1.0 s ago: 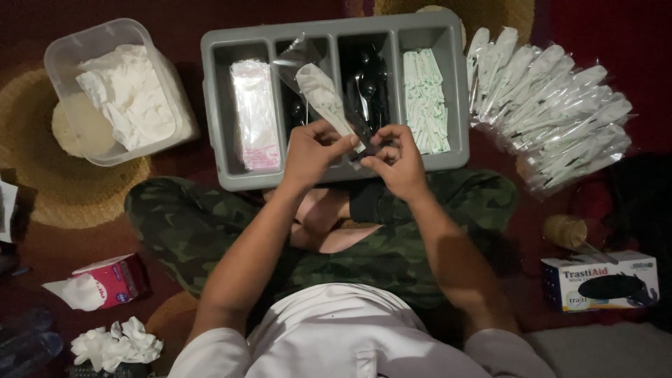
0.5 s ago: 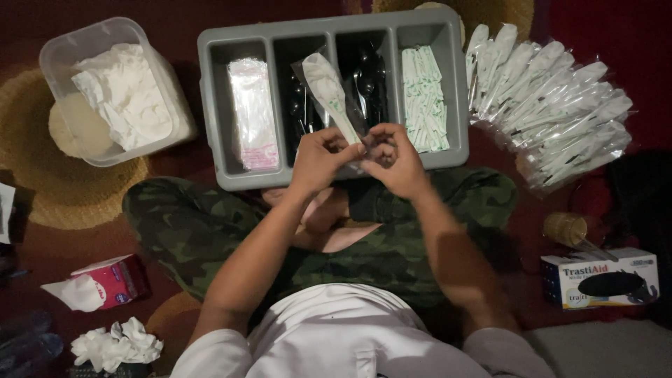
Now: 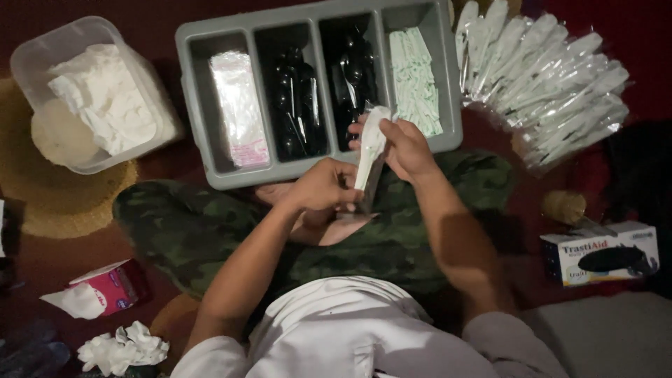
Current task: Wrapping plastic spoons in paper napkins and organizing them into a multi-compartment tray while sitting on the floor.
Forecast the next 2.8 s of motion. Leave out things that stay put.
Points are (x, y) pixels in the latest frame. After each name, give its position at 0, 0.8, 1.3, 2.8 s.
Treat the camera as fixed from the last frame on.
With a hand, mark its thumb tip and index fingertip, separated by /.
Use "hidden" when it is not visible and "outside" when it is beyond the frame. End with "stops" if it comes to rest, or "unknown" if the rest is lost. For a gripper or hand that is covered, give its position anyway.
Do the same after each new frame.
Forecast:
clear plastic packet with napkin-wrapped cutlery: (370, 153) (367, 152) (367, 151) (342, 119)
left hand: (361, 200)/(355, 195) (353, 196)/(356, 187) (349, 193)/(353, 186) (336, 162)/(339, 155)
right hand: (381, 118)/(364, 121) (408, 104)/(393, 109) (414, 96)/(408, 104) (366, 141)/(358, 113)

